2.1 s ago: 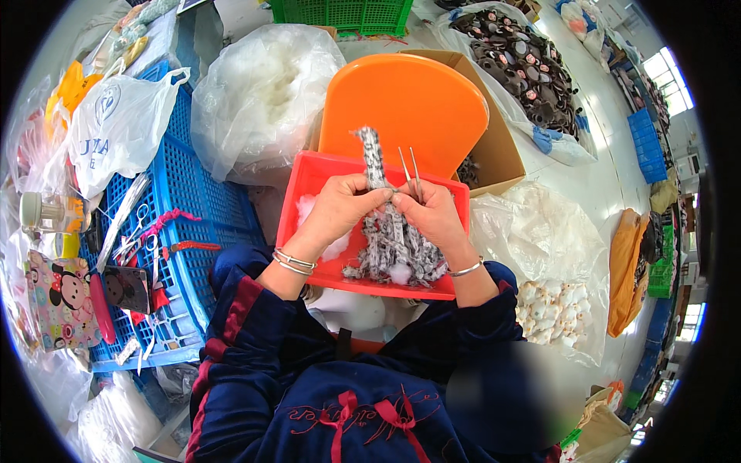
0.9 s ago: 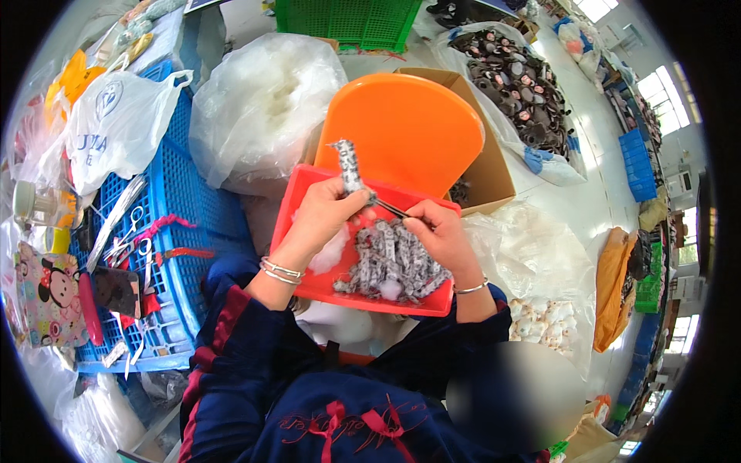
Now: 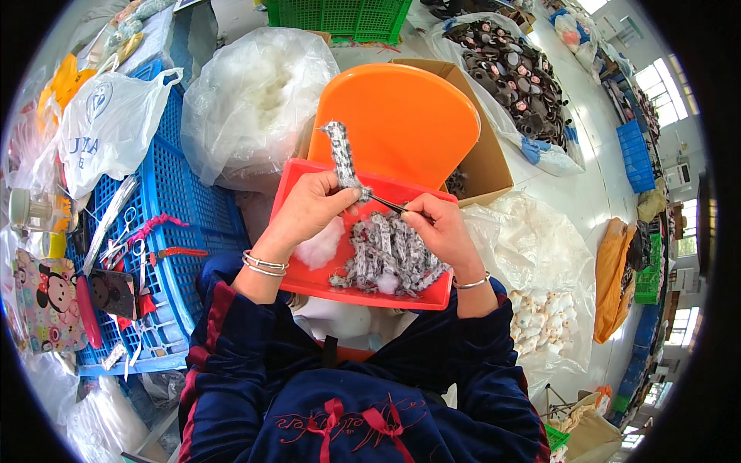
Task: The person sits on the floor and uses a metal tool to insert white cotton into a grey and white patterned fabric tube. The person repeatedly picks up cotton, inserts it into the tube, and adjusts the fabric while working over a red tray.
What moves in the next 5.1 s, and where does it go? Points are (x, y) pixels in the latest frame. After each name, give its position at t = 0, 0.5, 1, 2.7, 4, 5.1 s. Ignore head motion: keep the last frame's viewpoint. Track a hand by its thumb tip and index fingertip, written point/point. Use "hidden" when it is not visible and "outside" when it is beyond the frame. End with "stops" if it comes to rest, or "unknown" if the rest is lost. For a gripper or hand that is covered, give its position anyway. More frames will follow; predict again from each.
metal tweezers: (391, 205) (392, 210) (391, 208) (376, 197) (399, 176) (356, 195)
grey and white patterned fabric tube: (343, 160) (354, 177) (348, 167) (341, 151) (329, 144) (302, 148)
wad of white cotton: (318, 241) (318, 241) (318, 241) (318, 241) (357, 217) (340, 229)
left hand: (359, 192)/(363, 194) (366, 194)/(360, 205) (361, 196)/(358, 203) (357, 173)/(358, 189) (332, 164)/(348, 166) (311, 155)/(324, 165)
right hand: (405, 216)/(409, 216) (406, 220)/(410, 220) (406, 219)/(411, 220) (384, 208)/(385, 211) (379, 206)/(371, 181) (346, 233)/(341, 205)

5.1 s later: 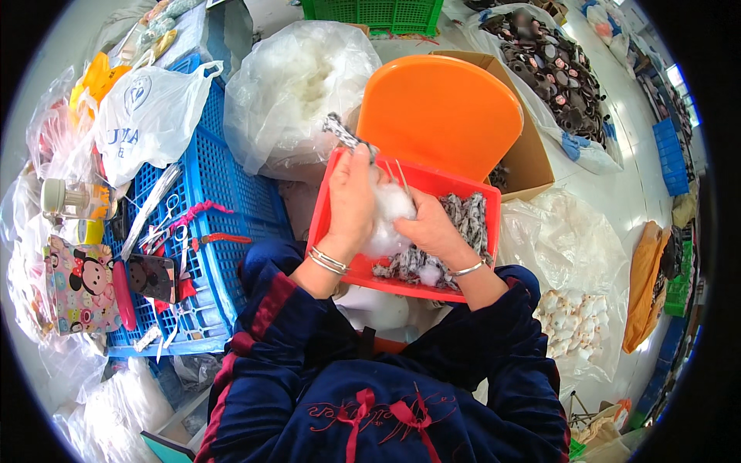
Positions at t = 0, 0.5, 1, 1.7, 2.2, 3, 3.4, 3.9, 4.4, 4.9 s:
metal tweezers: (402, 185) (444, 167) (417, 194) (411, 195) (429, 185) (438, 193) (432, 188) (445, 194) (447, 198) (450, 198)
grey and white patterned fabric tube: (350, 138) (346, 131) (334, 131) (358, 134) (369, 135) (380, 146) (376, 143) (382, 146) (381, 159) (404, 175)
wad of white cotton: (387, 218) (392, 202) (388, 200) (393, 205) (397, 201) (396, 213) stops
left hand: (358, 144)/(371, 154) (348, 137)/(365, 145) (340, 139)/(357, 148) (361, 144)/(383, 143) (383, 151)/(396, 160) (401, 166)/(408, 181) (392, 158)/(403, 171) (401, 170)/(405, 187) (404, 173)/(407, 185) (404, 174)/(408, 179)
right hand: (392, 223)/(386, 195) (413, 192)/(417, 172) (391, 213)/(393, 206) (417, 206)/(422, 199) (438, 195)/(441, 194) (433, 199)/(432, 195) (438, 201)/(441, 197) stops

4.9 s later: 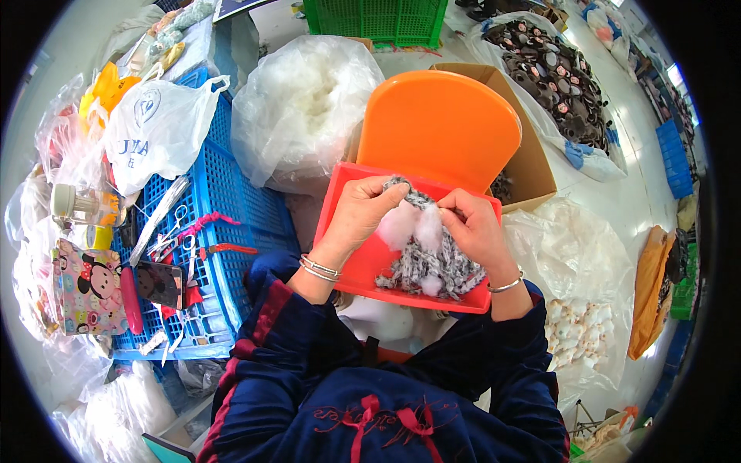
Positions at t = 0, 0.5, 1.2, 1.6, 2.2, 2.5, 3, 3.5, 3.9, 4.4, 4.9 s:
metal tweezers: (449, 211) (445, 207) (435, 206) (448, 185) (521, 161) (510, 161) (510, 167) (503, 170) (534, 170) (569, 144) (414, 269)
grey and white patterned fabric tube: (404, 189) (406, 185) (402, 186) (422, 207) (469, 197) (457, 199) (471, 193) (458, 194) (487, 186) hidden hidden
left hand: (404, 188)/(408, 192) (403, 186)/(409, 191) (400, 186)/(410, 188) (425, 215)/(430, 225) (429, 227)/(437, 230) (434, 221)/(438, 217) (424, 215)/(426, 215) (416, 202)/(421, 202) (417, 240)/(421, 222) (402, 207)/(395, 203) (376, 158)/(374, 176)
right hand: (442, 212)/(442, 212) (435, 211)/(434, 213) (433, 212)/(433, 215) (432, 203)/(430, 201) (498, 170)/(492, 177) (485, 174)/(480, 179) (480, 177)/(478, 183) (475, 181)/(473, 187) (513, 173)/(508, 171) (553, 151)/(543, 160) (424, 271)/(426, 263)

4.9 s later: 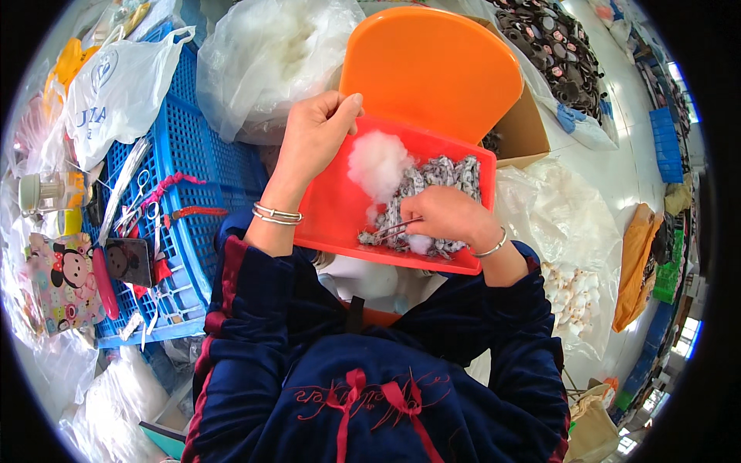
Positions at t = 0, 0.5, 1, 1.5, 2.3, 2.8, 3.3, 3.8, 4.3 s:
metal tweezers: (401, 225) (397, 191) (425, 155) (388, 181) (426, 154) (450, 142) (464, 133) (448, 130) (427, 135)
grey and white patterned fabric tube: (382, 235) (371, 207) (380, 172) (349, 183) (385, 130) (385, 133) (405, 120) (386, 110) (370, 107)
left hand: (358, 100)/(356, 120) (366, 106)/(374, 122) (398, 151)/(413, 150) (336, 85)/(354, 105) (392, 129)/(393, 141) (349, 99)/(361, 111) (389, 122)/(396, 152) (403, 143)/(408, 151) (389, 129)/(394, 132)
right hand: (412, 227)/(414, 218) (415, 196)/(419, 193) (443, 168)/(446, 167) (382, 189)/(381, 181) (409, 171)/(394, 173) (428, 167)/(418, 157) (439, 144)/(441, 138) (427, 150)/(423, 146) (433, 154)/(434, 148)

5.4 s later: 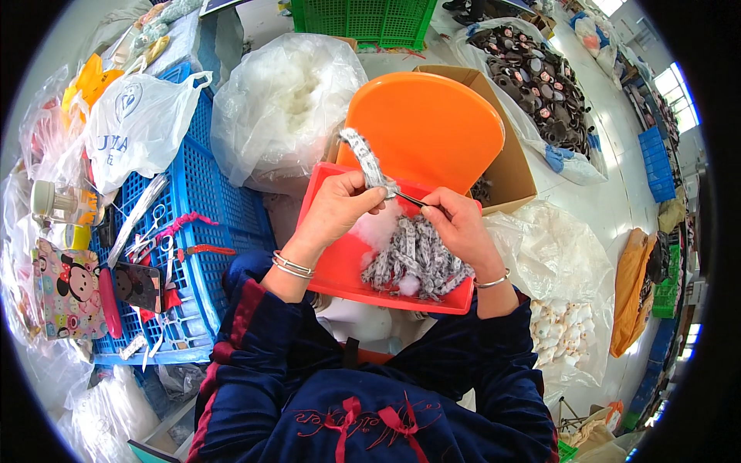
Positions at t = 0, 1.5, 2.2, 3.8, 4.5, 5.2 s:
metal tweezers: (413, 200) (397, 200) (403, 186) (392, 215) (397, 188) (395, 197)
grey and white patterned fabric tube: (367, 161) (370, 158) (339, 145) (336, 148) (345, 157) (335, 149)
wad of white cotton: (376, 225) (376, 225) (376, 225) (363, 237) (373, 226) (374, 232)
left hand: (384, 189)/(388, 193) (380, 179)/(389, 187) (361, 162)/(363, 176) (347, 155)/(363, 165) (349, 160)/(366, 169) (339, 152)/(355, 161)
right hand: (425, 212)/(427, 210) (403, 210)/(403, 214) (410, 203)/(409, 200) (376, 235)/(369, 219) (377, 218)/(380, 207) (405, 216)/(403, 208)

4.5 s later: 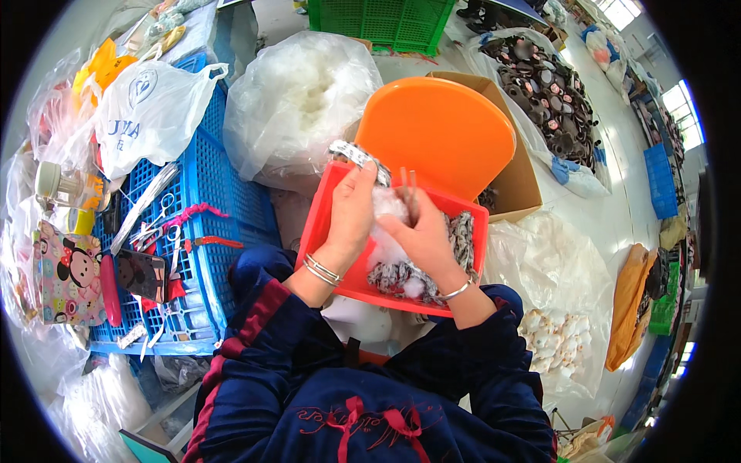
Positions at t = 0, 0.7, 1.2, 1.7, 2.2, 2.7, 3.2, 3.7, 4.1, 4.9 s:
metal tweezers: (409, 191) (407, 200) (394, 213) (417, 199) (418, 202) (418, 208) (421, 209) (420, 209) (405, 197) (430, 186)
grey and white patterned fabric tube: (360, 157) (351, 149) (361, 153) (361, 151) (369, 153) (382, 169) (391, 184) (394, 193) (372, 171) (410, 230)
wad of white cotton: (389, 226) (390, 231) (394, 239) (398, 228) (398, 228) (401, 235) stops
left hand: (364, 160)/(380, 170) (355, 152)/(370, 161) (364, 161)/(379, 164) (374, 162)/(383, 172) (388, 176)/(390, 190) (404, 193)/(409, 200) (407, 194)/(409, 201) (406, 197)/(410, 200) (383, 176)/(391, 181) (419, 214)/(418, 238)
right hand: (388, 219)/(392, 209) (416, 219)/(414, 211) (403, 223)/(408, 216) (431, 212)/(436, 212) (427, 215)/(432, 216) (414, 215)/(417, 218) (416, 215)/(421, 216) (418, 218)/(422, 220) (418, 213)/(419, 216) (422, 211)/(416, 210)

